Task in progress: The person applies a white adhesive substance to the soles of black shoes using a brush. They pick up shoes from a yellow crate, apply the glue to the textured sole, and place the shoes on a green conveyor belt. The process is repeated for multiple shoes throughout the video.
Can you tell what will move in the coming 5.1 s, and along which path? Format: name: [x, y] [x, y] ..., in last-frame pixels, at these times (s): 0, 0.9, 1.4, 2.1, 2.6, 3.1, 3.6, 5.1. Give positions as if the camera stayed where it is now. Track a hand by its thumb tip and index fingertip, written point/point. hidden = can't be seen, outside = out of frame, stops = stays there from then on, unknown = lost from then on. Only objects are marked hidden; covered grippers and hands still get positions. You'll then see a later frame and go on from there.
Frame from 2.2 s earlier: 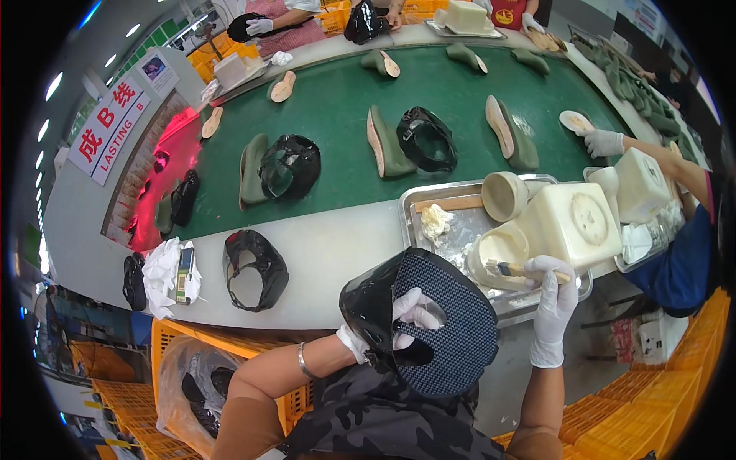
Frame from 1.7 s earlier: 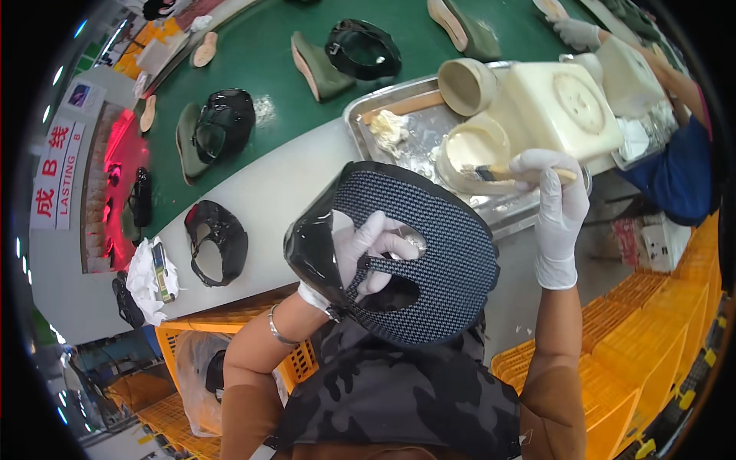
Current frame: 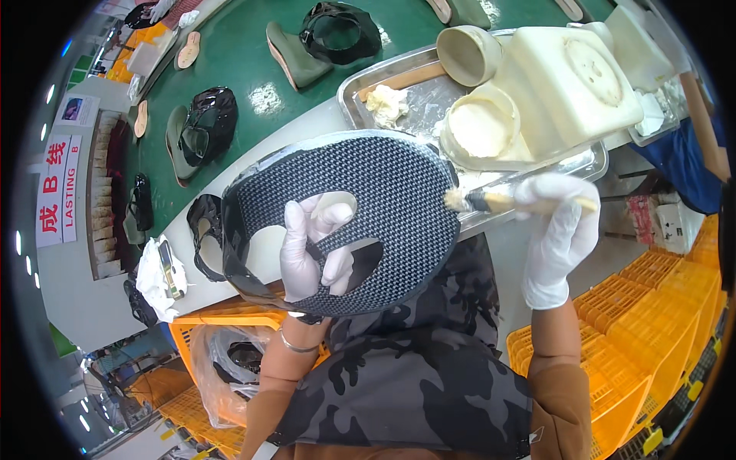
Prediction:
wooden glue brush: [517, 201] [516, 148] [507, 186] [459, 231] [467, 217] [478, 198] [493, 168] [494, 210]
black patent shoe upper: [343, 222] [319, 221] [307, 219] [323, 200] [344, 116] [348, 87] [258, 171] [259, 234]
left hand: [281, 207]/[327, 191] [247, 214]/[322, 213] [243, 235]/[316, 194] [267, 246]/[305, 181] [327, 111]/[246, 66] [301, 112]/[347, 77] [308, 239]/[342, 185] [328, 259]/[321, 193]
right hand: [578, 207]/[549, 183] [579, 148]/[562, 122] [573, 185]/[557, 163] [500, 197]/[489, 189] [432, 230]/[432, 175] [464, 187]/[426, 165] [507, 151]/[501, 130] [496, 214]/[512, 178]

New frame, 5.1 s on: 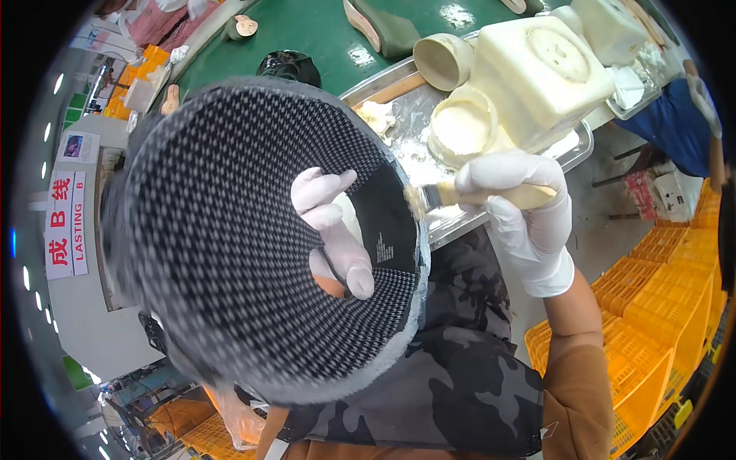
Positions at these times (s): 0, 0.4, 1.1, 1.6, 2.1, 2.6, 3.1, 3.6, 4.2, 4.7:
wooden glue brush: [477, 195] [512, 80] [514, 62] [513, 65] [519, 82] [510, 74] [480, 117] [499, 132] [459, 171] [479, 144]
black patent shoe upper: [270, 236] [333, 131] outside [408, 13] [384, 30] stops
black patent shoe upper: [225, 258] [225, 258] [225, 258] [225, 258] [225, 258] [229, 263] [200, 280] [361, 265] [418, 263] [408, 258]
left hand: [334, 258]/[322, 200] [278, 157]/[311, 148] outside [381, 2]/outside [207, 229]/[200, 217] [217, 279]/[215, 263] [175, 289]/[175, 274] [345, 249]/[365, 256] [419, 273]/[435, 260] [398, 247]/[419, 252]
right hand: [479, 199]/[489, 164] [529, 54]/[515, 45] [513, 56]/[509, 50] [514, 60]/[508, 49] [538, 43]/[529, 42] [528, 34]/[515, 29] [486, 118]/[481, 103] [526, 113]/[514, 107] [446, 185]/[434, 161] [482, 140]/[470, 125]

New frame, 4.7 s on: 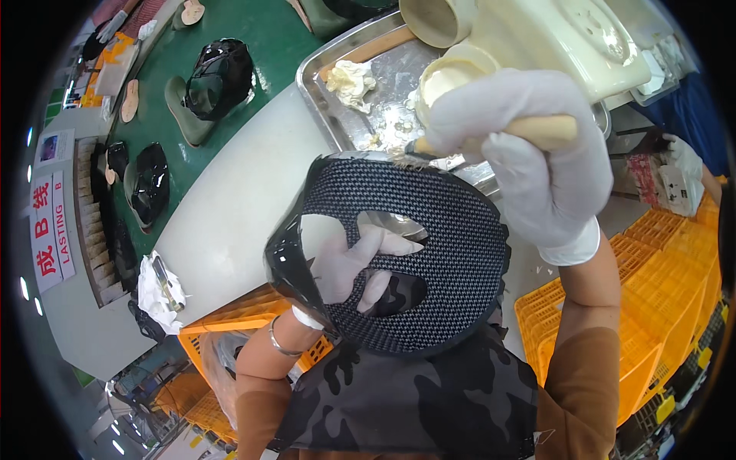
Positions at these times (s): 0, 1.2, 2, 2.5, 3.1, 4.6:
wooden glue brush: [489, 138] [492, 147] [450, 225] [463, 195] [489, 126] [454, 201]
black patent shoe upper: [389, 253] [284, 241] [250, 224] [181, 210] [195, 197] [178, 328]
left hand: [377, 239]/[402, 241] [250, 240]/[288, 218] [221, 235]/[253, 201] [179, 224]/[204, 168] [204, 241]/[264, 144] [203, 238]/[244, 174]
right hand: [494, 134]/[475, 105] [563, 144]/[540, 121] [512, 187]/[495, 171] [393, 256]/[328, 237] [487, 155]/[468, 111] [466, 217]/[476, 159]

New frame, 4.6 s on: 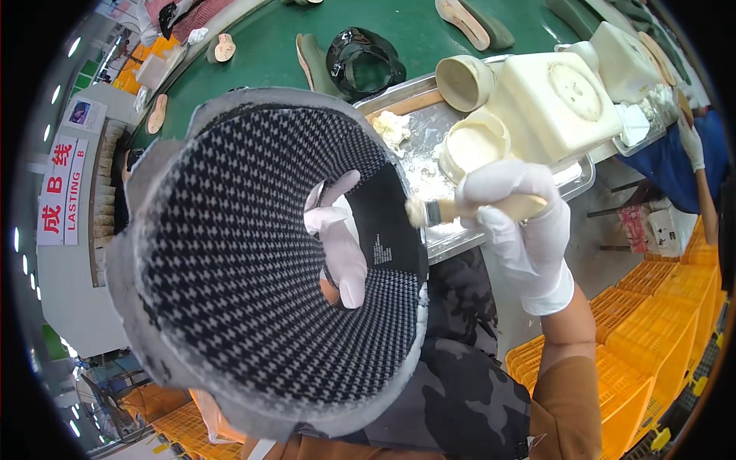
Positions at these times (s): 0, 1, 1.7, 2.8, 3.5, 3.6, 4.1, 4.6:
wooden glue brush: [474, 209] [502, 165] hidden [500, 187] stops
black patent shoe upper: [365, 62] [365, 62] [333, 67] [292, 66] stops
black patent shoe upper: [270, 259] [262, 202] [246, 226] [296, 156] [337, 176] [347, 147] outside outside
left hand: [277, 216]/[315, 178] [249, 258]/[277, 211] [236, 279]/[217, 239] [262, 214]/[260, 181] [340, 234]/[337, 195] [351, 226]/[327, 189] [226, 161]/[202, 167] [233, 167]/[220, 162]
right hand: [484, 209]/[489, 179] [529, 183]/[531, 168] [349, 94]/[364, 82] [375, 240]/[382, 221] [416, 239]/[396, 237] [420, 220]/[403, 215] outside outside

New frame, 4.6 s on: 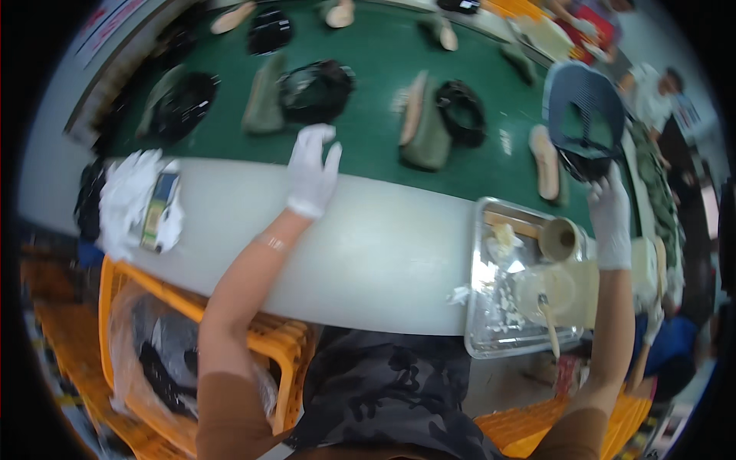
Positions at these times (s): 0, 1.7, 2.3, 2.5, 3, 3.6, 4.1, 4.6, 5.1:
black patent shoe upper: [460, 112] [460, 112] [447, 104] [457, 107] [444, 119] stops
black patent shoe upper: [584, 121] [557, 161] stops
left hand: [337, 149]/[330, 132] [370, 214]/[369, 189] [375, 221]/[374, 195] [376, 222]/[373, 195] [362, 209]/[363, 190] [248, 329]/[238, 314] [217, 384]/[204, 377] [215, 376]/[218, 372] [218, 376]/[195, 367]
right hand: [613, 166]/[604, 161] [441, 315]/[437, 300] [449, 131]/[451, 125] [470, 126]/[470, 122] [386, 214]/[385, 201] [363, 298]/[369, 296] [369, 297]/[373, 295] stops

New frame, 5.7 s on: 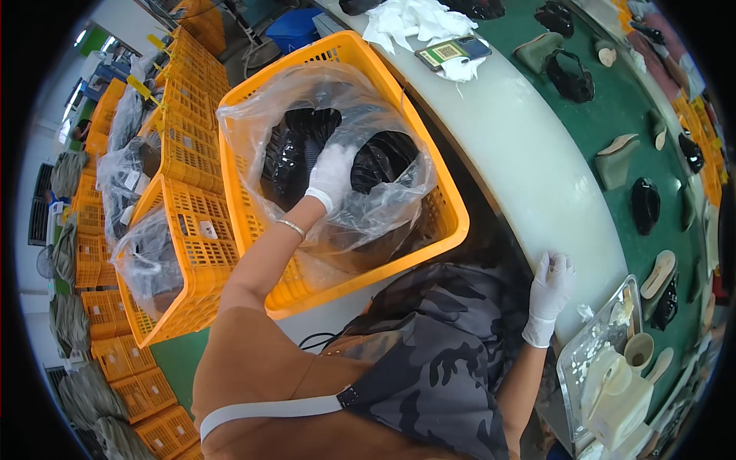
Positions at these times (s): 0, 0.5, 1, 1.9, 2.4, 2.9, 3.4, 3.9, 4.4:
stack of black shoe uppers: [382, 161] [384, 188] [390, 173] [377, 174] [334, 174] [338, 98] [343, 93] stops
black patent shoe upper: hidden hidden hidden hidden hidden hidden hidden [310, 86] [586, 160]
left hand: [349, 175]/[353, 149] [372, 208]/[370, 168] [380, 200]/[376, 160] [370, 192]/[373, 158] [322, 172]/[304, 127] [320, 115]/[321, 87] [333, 146]/[323, 133] [305, 104]/[299, 94] [544, 217]/[557, 206]
right hand: [547, 257]/[550, 256] [546, 260]/[551, 258] [538, 261]/[545, 258] [539, 255]/[542, 257] [542, 257]/[548, 258] [543, 254]/[548, 254] [544, 260]/[548, 258] [542, 257]/[547, 256] [563, 279]/[569, 254]

